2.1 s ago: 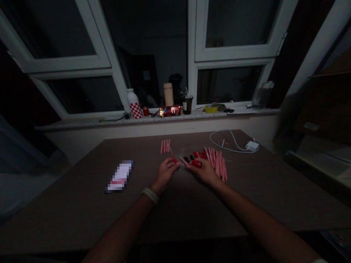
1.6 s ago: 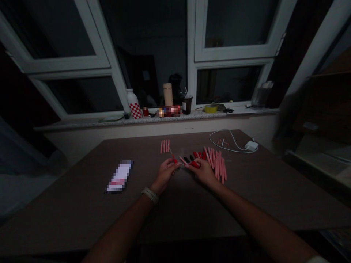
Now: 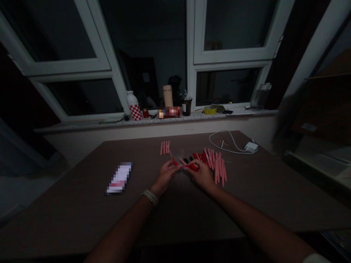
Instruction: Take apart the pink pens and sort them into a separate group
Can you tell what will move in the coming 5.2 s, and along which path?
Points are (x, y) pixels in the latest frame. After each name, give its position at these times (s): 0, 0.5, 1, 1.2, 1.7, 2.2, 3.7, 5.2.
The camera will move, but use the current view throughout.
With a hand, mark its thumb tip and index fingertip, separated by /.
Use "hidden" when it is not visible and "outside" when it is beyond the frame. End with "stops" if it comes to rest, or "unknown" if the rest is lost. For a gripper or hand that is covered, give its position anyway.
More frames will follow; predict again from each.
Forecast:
red pen: (175, 162) (176, 163) (178, 165) (178, 165) (179, 165) (180, 165) (178, 164) (183, 171)
left hand: (181, 166)/(178, 163) (183, 167)/(179, 164) (184, 169)/(179, 166) (184, 169)/(179, 166) (185, 169)/(179, 167) (186, 171)/(182, 168) (185, 169)/(182, 165) (190, 176)/(185, 172)
right hand: (185, 168)/(188, 167) (185, 168)/(187, 169) (185, 170)/(186, 169) (184, 169)/(187, 169) (187, 165)/(188, 169) (187, 165)/(186, 166) (186, 165)/(185, 166) (198, 153)/(195, 162)

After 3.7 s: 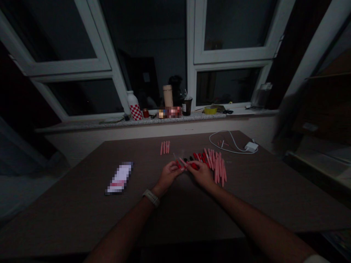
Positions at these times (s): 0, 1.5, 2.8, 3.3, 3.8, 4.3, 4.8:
red pen: (178, 164) (183, 171) (175, 160) (178, 164) (176, 164) (176, 166) (176, 170)
left hand: (185, 169)/(182, 165) (190, 176)/(185, 172) (181, 164)/(177, 163) (181, 166)/(182, 163) (179, 165)/(180, 162) (181, 167)/(181, 164) (184, 171)/(184, 172)
right hand: (186, 165)/(185, 166) (198, 153)/(195, 162) (185, 170)/(186, 168) (192, 163)/(194, 161) (195, 163)/(196, 160) (197, 163)/(195, 162) (191, 170)/(188, 169)

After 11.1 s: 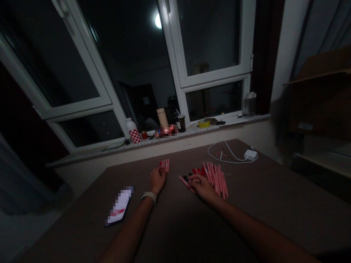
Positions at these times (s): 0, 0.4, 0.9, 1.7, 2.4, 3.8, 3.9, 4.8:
pink pen: (186, 184) (191, 187) (189, 198) (188, 199) (185, 191) (194, 175) (190, 176) (180, 182)
right hand: (190, 182)/(190, 180) (192, 180)/(192, 178) (193, 177)/(193, 176) (188, 189)/(187, 187) (188, 193)/(186, 195) (187, 185)/(187, 183) (187, 185)/(185, 185) (183, 196)/(184, 199)

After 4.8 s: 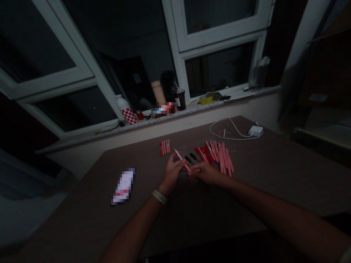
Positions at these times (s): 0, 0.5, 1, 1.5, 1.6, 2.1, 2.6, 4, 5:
left hand: (186, 160)/(180, 153) (186, 159)/(180, 154) (187, 160)/(182, 153) (188, 161)/(181, 157) (187, 160)/(181, 156) (184, 164)/(184, 159) (186, 165)/(185, 160) (187, 166)/(182, 159) (187, 164)/(181, 159)

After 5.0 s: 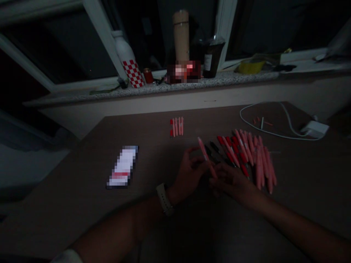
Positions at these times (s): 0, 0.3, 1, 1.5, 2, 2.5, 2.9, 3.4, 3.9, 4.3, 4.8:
pink pen: (207, 157) (207, 156) (193, 151) (191, 150) (184, 146) (181, 144) (184, 145) stops
left hand: (211, 163)/(200, 150) (210, 162)/(200, 149) (205, 158)/(193, 147) (205, 157)/(192, 146) (196, 151)/(184, 144) (193, 149)/(180, 142) (196, 151)/(183, 143) stops
right hand: (210, 180)/(210, 177) (211, 179)/(210, 175) (215, 172)/(206, 162) (215, 171)/(206, 161) (215, 172)/(209, 167) (216, 170)/(213, 165) (215, 169)/(213, 171) (215, 168)/(213, 172) (216, 172)/(208, 167) (215, 172)/(212, 173) (216, 170)/(209, 169)

